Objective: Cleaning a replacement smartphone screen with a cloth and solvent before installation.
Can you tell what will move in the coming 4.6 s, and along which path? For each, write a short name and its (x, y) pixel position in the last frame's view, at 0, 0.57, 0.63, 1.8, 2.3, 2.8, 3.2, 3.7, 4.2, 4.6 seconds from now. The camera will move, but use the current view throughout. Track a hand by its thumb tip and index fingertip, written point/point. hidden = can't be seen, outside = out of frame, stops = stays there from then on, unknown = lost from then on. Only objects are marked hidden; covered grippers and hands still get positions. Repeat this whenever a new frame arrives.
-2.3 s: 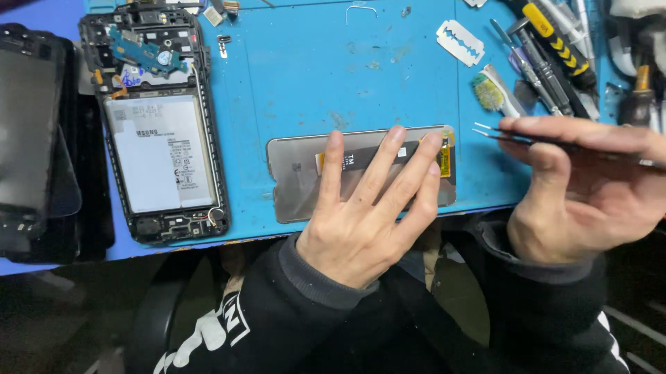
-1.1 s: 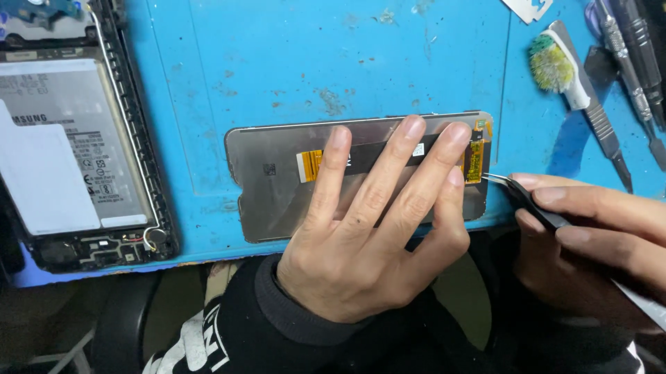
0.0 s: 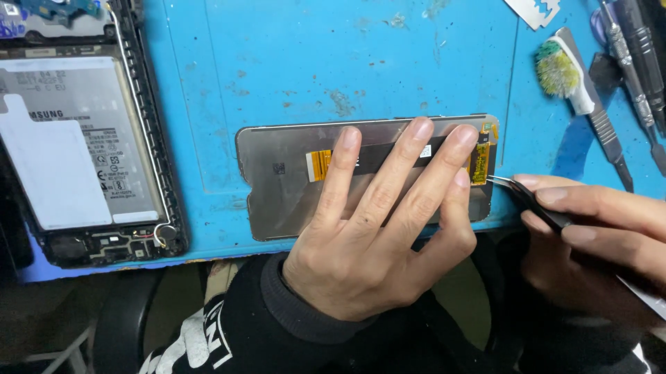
black tweezers: (578, 235) (575, 239) (588, 234) hidden (584, 209) (626, 208) outside (663, 361) outside (495, 359)
small green protective film strip: (481, 164) (481, 164) (481, 164) (481, 164) (482, 166) (508, 138) (525, 178) hidden hidden hidden
left hand: (446, 199)/(442, 188) (445, 200)/(444, 191) (446, 200)/(443, 190) (447, 194)/(442, 190) (448, 202)/(443, 196) (453, 219)/(448, 212) (491, 328)/(479, 236) (431, 354)/(470, 341) outside outside
right hand: (587, 244)/(551, 211) (586, 244)/(547, 217) (600, 242)/(556, 211) unknown

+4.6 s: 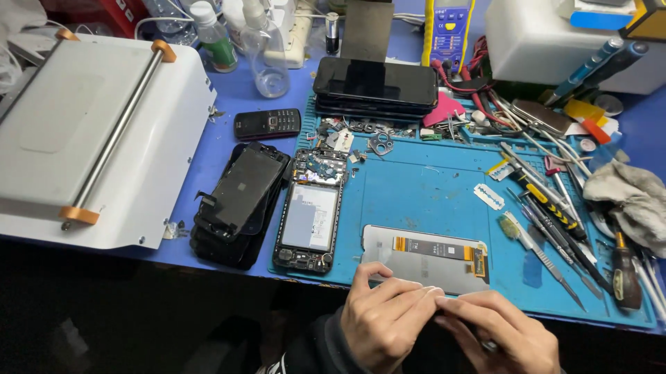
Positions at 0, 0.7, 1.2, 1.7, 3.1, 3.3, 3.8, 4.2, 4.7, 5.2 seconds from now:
black tweezers: (487, 335) (493, 357) (514, 331) (492, 317) (554, 268) (537, 243) (522, 221) (506, 232) (500, 251) (499, 251)
left hand: (429, 316)/(435, 294) (428, 328)/(438, 305) (429, 332)/(445, 317) (428, 334)/(444, 317) (324, 343)/(330, 336) (338, 355)/(346, 347) outside/(440, 371) (473, 280)/(482, 255) (464, 272)/(471, 255) (468, 273)/(471, 255)
right hand: (446, 323)/(449, 300) (447, 324)/(455, 306) (465, 331)/(461, 323) (467, 323)/(478, 308) (619, 306)/(590, 286) (613, 279)/(583, 271) (528, 262)/(548, 265) (511, 268)/(537, 278) (520, 284)/(525, 289) (514, 284)/(528, 294)

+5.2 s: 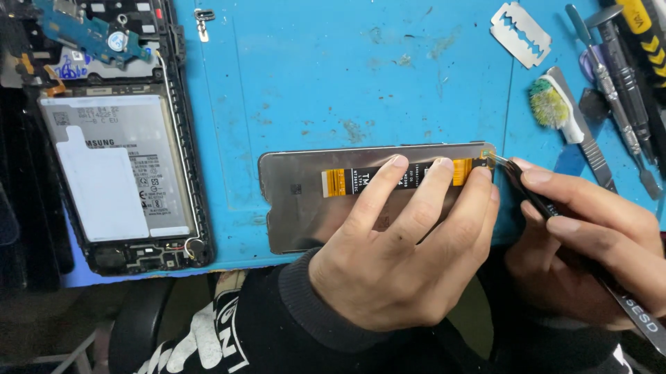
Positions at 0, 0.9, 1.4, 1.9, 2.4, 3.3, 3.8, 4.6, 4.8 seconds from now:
black tweezers: (583, 249) (589, 234) (597, 236) (620, 258) outside outside stops
left hand: (472, 235)/(483, 193) (476, 243)/(489, 194) (484, 265)/(486, 218) (465, 260)/(460, 249) outside/(439, 373) (221, 184)/(212, 169) (188, 193)/(176, 181) (224, 357)/(226, 336) outside
right hand: (540, 199)/(561, 219) (531, 197)/(553, 191) (569, 216)/(575, 219) (594, 253)/(624, 245) outside/(665, 209) outside outside outside outside

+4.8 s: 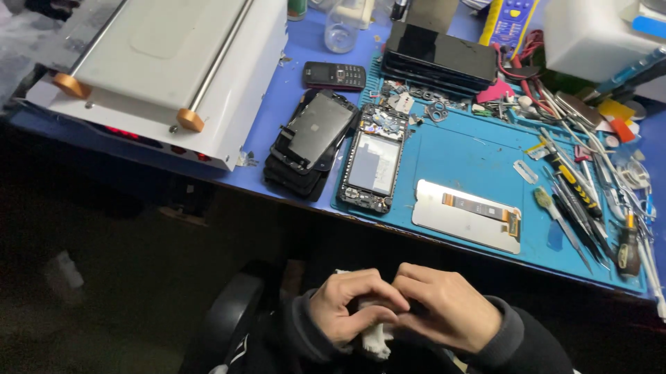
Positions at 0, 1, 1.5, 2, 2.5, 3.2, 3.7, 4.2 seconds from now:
gray-white cleaning cloth: (375, 327) (368, 291) (385, 299) (384, 276) (154, 54) (193, 12) (182, 25) (157, 64)
left hand: (390, 311)/(399, 304) (363, 279)/(359, 272) (380, 288)/(397, 269) (351, 269)/(346, 250) (171, 148)/(126, 99) (169, 126)/(127, 99) (172, 126)/(127, 95) (175, 126)/(130, 94)
right hand: (390, 333)/(392, 303) (383, 303)/(385, 287) (395, 284)/(382, 273) (376, 275)/(381, 237) (175, 47)/(149, 49) outside outside/(171, 9) (180, 73)/(152, 79)

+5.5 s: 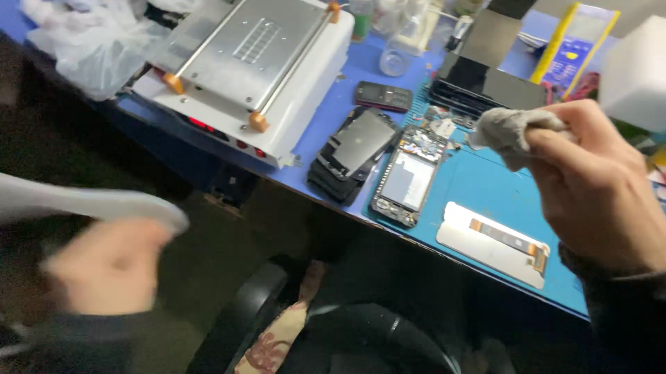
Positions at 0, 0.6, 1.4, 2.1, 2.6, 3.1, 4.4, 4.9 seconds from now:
gray-white cleaning cloth: (510, 133) (370, 334) (353, 272) (356, 308) (348, 302) (340, 297) (350, 295) (345, 304)
translucent white silicone mat: (88, 206) (255, 286) (308, 284) (302, 257) (330, 286) (316, 281) (306, 253) (309, 270)
left hand: (216, 262)/(216, 252) (204, 299)/(207, 284) (297, 340)/(294, 310) (271, 248)/(244, 239) (300, 251)/(270, 221) (308, 272)/(299, 252) (245, 254)/(238, 223) (290, 261)/(258, 221)
right hand: (528, 148)/(527, 134) (351, 337)/(365, 307) (330, 284)/(320, 254) (323, 267)/(309, 237) (337, 256)/(321, 254) (315, 285)/(311, 274) (317, 271)/(313, 255) (319, 266)/(306, 255)

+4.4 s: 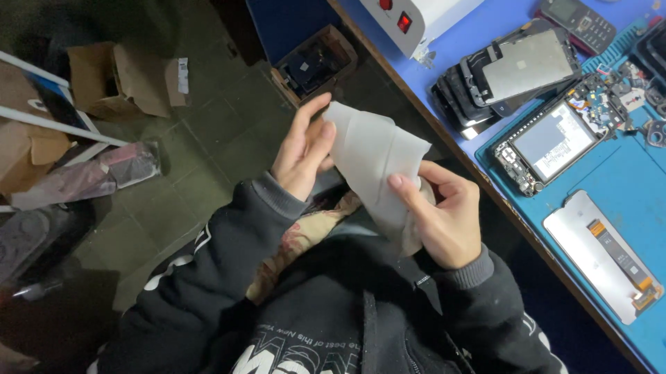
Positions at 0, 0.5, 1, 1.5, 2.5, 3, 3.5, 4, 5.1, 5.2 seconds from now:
gray-white cleaning cloth: (414, 223) (404, 229) (405, 226) (397, 239) (395, 235) (389, 226) (395, 246) (397, 185) (424, 257) (548, 194)
translucent white silicone mat: (377, 166) (372, 183) (361, 196) (339, 195) (352, 183) (353, 149) (355, 161) (320, 182) (308, 185) (310, 184)
left hand: (330, 128)/(329, 98) (376, 156)/(362, 99) (373, 170)/(347, 125) (341, 156)/(336, 129) (337, 111)/(345, 102) (327, 101)/(315, 86) (306, 135)/(317, 76) (324, 141)/(349, 122) (302, 148)/(297, 157) (299, 144)/(295, 154)
right hand: (395, 182)/(393, 167) (400, 179)/(387, 163) (403, 177)/(390, 174) (393, 197)/(373, 182) (406, 158)/(386, 145) (394, 173)/(397, 148) (416, 186)/(393, 167) (382, 211)/(408, 123) (434, 291)/(414, 270) (450, 256)/(429, 237)

